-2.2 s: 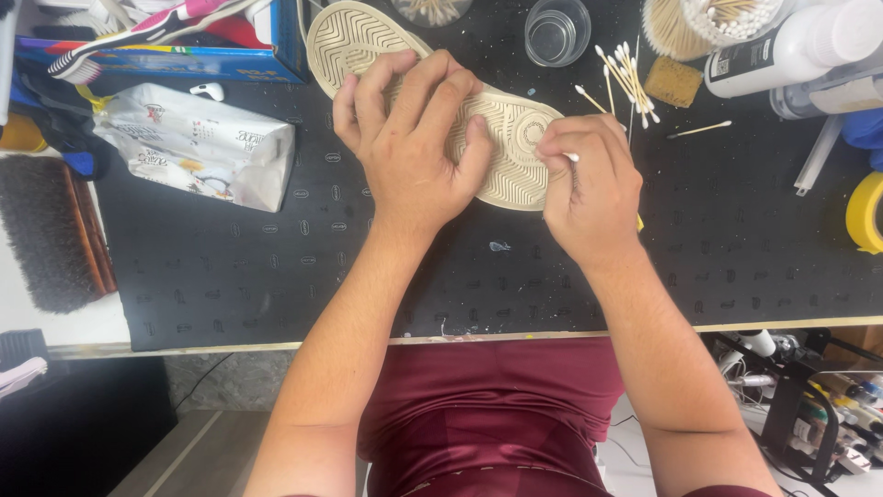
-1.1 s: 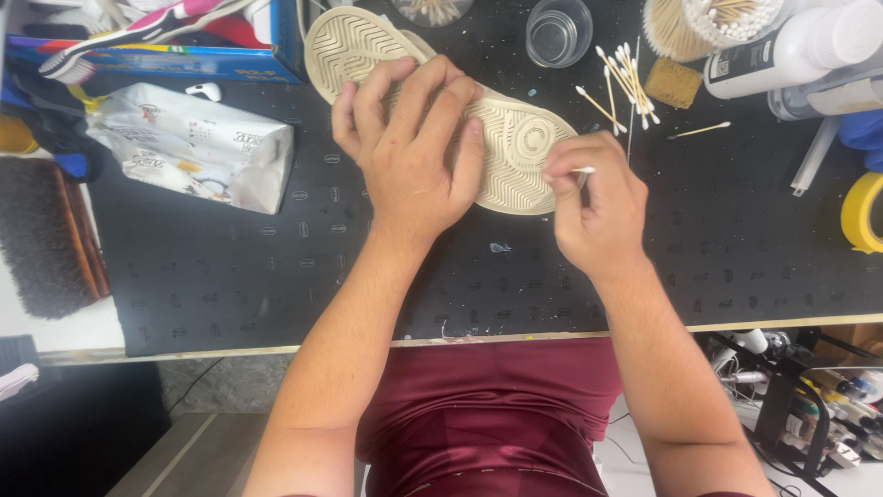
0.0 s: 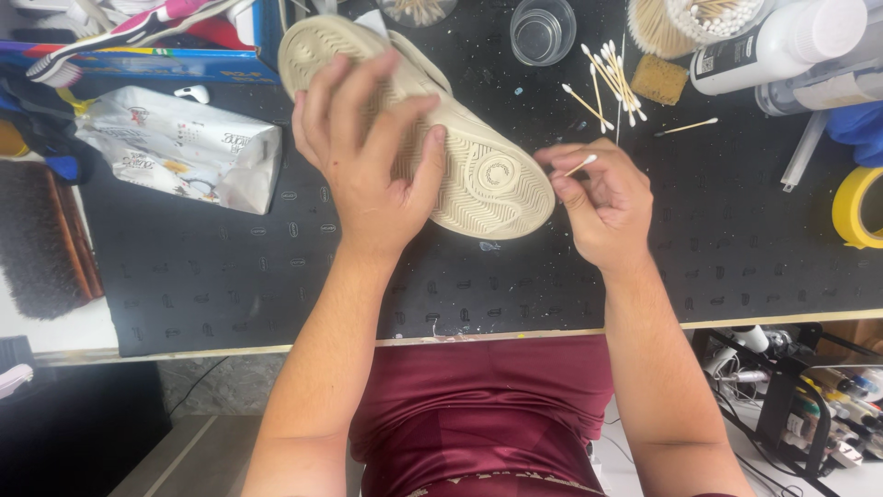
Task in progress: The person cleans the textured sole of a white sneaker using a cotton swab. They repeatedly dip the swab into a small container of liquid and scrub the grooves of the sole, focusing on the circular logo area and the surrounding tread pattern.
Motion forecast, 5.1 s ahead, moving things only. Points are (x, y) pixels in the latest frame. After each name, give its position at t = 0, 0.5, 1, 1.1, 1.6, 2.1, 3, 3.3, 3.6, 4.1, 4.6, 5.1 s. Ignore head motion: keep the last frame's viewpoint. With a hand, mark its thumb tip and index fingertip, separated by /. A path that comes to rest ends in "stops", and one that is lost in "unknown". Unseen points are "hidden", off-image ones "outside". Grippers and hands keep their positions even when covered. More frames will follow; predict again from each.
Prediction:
white sneaker: (414, 130) (408, 121) (400, 120) (397, 116) (406, 117) (411, 118) (404, 129) stops
cotton swab: (574, 170) (538, 151) hidden hidden hidden hidden hidden hidden hidden hidden hidden hidden
cotton swab: hidden hidden hidden hidden hidden (585, 111) (578, 45) (563, 30) (578, 46) (512, 164) (492, 167) (499, 180)
left hand: (439, 132)/(429, 106) (417, 114)/(267, 65) (412, 108)/(275, 55) (407, 105)/(273, 52) (408, 115)/(280, 43) (400, 120)/(282, 40) (401, 128)/(302, 20) (402, 130)/(308, 19) (405, 127)/(312, 14) (411, 117)/(308, 13) (415, 113)/(309, 15) (428, 116)/(305, 14)
right hand: (558, 175)/(561, 161) (536, 161)/(544, 149) outside (531, 45)/(547, 15) (581, 123)/(590, 107) (583, 128)/(579, 116) (585, 49)/(589, 49) (566, 29)/(571, 33) (568, 52)/(577, 54) (502, 174)/(499, 164) (483, 175)/(488, 165) (490, 183)/(490, 176)

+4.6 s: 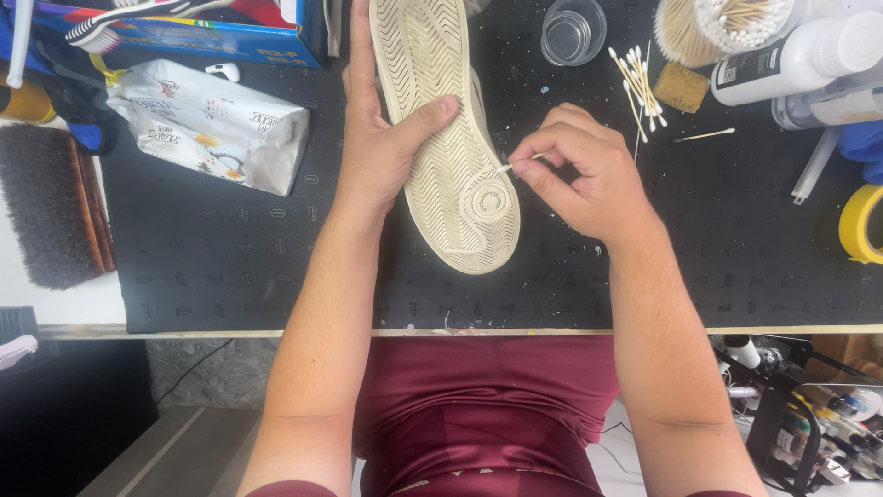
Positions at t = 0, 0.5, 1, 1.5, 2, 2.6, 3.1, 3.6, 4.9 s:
cotton swab: (524, 162) (531, 174) (531, 174) (524, 158) (541, 188) (531, 172) (534, 187) (536, 190) (530, 186)
left hand: (454, 107)/(360, 8) (465, 111)/(357, 7) (462, 115)/(360, 10) (464, 114)/(363, 5) (462, 113)/(360, 8) (457, 116)/(367, 2) (455, 113)/(362, 1) (460, 111)/(364, 10) (458, 113)/(378, 4)
right hand: (515, 169)/(521, 160) (521, 178)/(522, 170) (520, 180)/(522, 173) (517, 167)/(522, 160) (530, 191)/(534, 184) (523, 181)/(526, 174) (527, 189)/(529, 185) stops

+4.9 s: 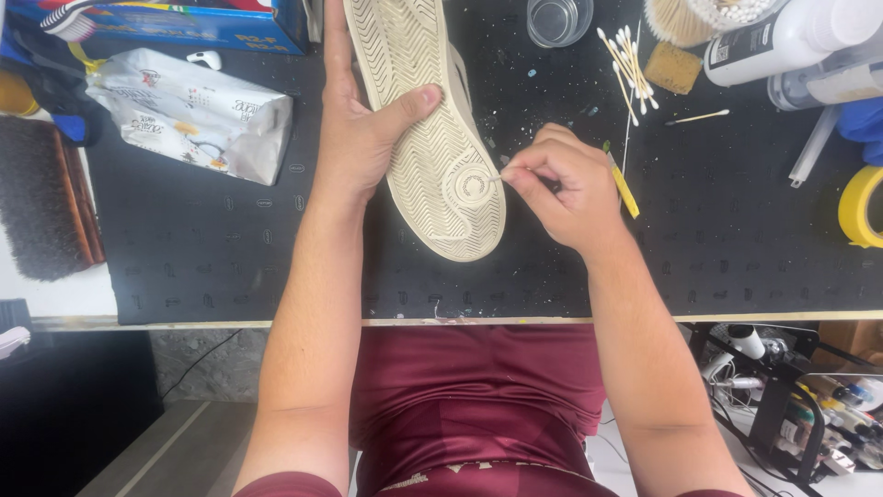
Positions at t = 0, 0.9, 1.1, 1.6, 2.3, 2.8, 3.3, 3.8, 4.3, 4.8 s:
cotton swab: (515, 173) (555, 167) (600, 65) (590, 5) (539, 166) (549, 173) (536, 161) (537, 158) (543, 175) (542, 170)
left hand: (437, 99)/outside (429, 96)/outside (432, 99)/outside (429, 98)/outside (417, 75)/(303, 5) (423, 75)/(307, 3) stops
right hand: (515, 174)/(519, 174) (543, 173)/(552, 169) (597, 69)/(604, 66) (586, 9)/(594, 4) (536, 172)/(540, 155) (535, 176)/(535, 172) (529, 163)/(532, 161) (535, 163)/(537, 161) (537, 173)/(537, 171) (536, 171)/(537, 168)

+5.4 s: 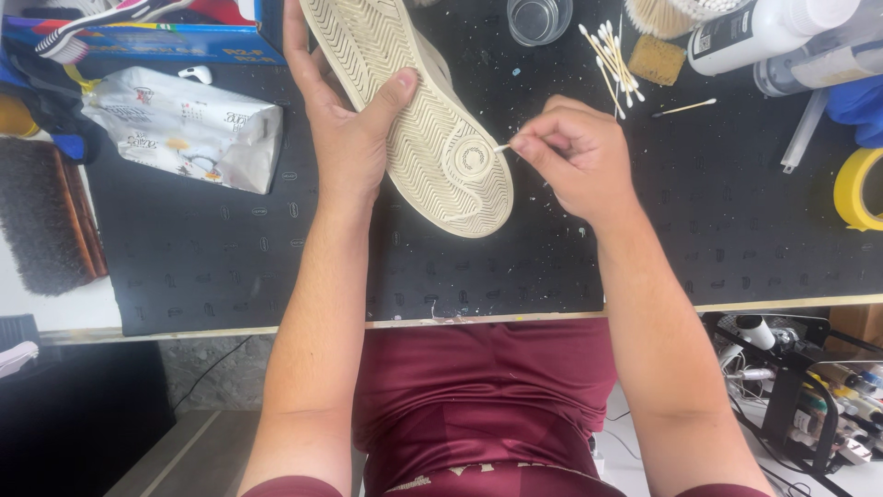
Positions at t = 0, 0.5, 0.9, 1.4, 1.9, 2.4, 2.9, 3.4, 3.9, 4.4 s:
cotton swab: (521, 142) (523, 143) (529, 169) (532, 186) (536, 176) (535, 192) (533, 186) (533, 176) (535, 193) (534, 172)
right hand: (519, 146)/(521, 146) (517, 148)/(518, 146) (523, 174)/(528, 170) (525, 187)/(530, 183) (528, 181)/(530, 177) (525, 194)/(525, 188) (523, 183)/(524, 179) (524, 181)/(524, 178) (528, 188)/(526, 186) (529, 177)/(527, 174)

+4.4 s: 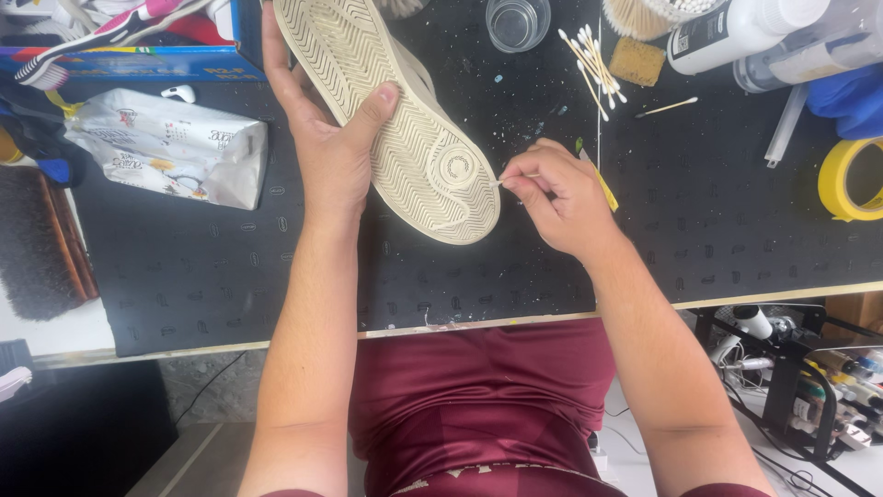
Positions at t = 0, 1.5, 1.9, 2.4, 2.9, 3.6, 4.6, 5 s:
white sneaker: (386, 109) (388, 110) (389, 111) (386, 111) (384, 129) (370, 185) (365, 184) (364, 175)
cotton swab: (519, 178) (525, 206) (525, 209) (525, 188) (540, 178) (497, 108) hidden hidden
left hand: (396, 91)/(273, 22) (394, 90)/(277, 26) (395, 90)/(279, 27) (393, 93)/(278, 25) (380, 119)/(255, 73) (423, 295)/(445, 160) (446, 247)/(430, 129) (455, 221)/(426, 111)
right hand: (514, 183)/(512, 181) (515, 206)/(519, 204) (514, 204)/(515, 204) (518, 193)/(517, 192) (546, 180)/(542, 174) (507, 122)/(508, 110) (594, 107)/(597, 95) (593, 128)/(593, 103)

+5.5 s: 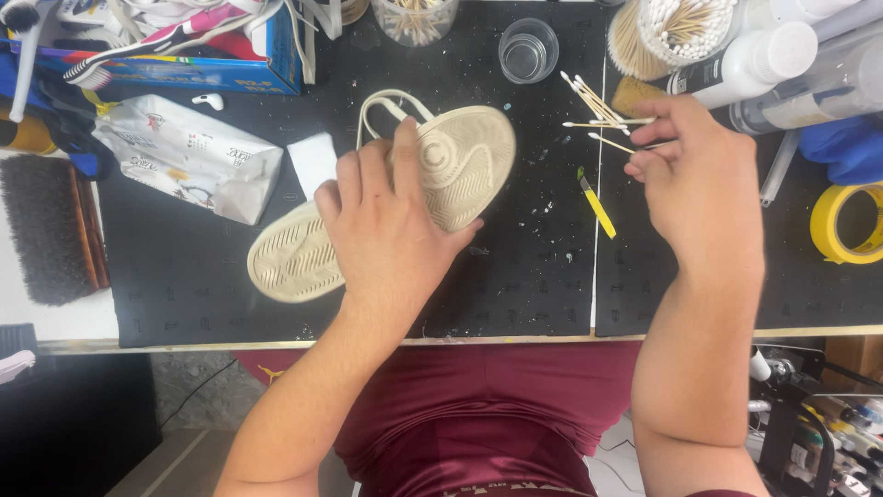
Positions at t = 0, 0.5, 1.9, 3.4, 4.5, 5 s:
white sneaker: (382, 204) (359, 216) (385, 195) stops
cotton swab: (646, 121) (546, 49) (534, 165) (509, 172) stops
left hand: (472, 226)/(402, 123) (451, 248)/(390, 135) (482, 204)/(443, 136) stops
right hand: (650, 153)/(639, 114) (564, 50)/(557, 33) (528, 164)/(529, 156) (505, 171)/(505, 160) stops

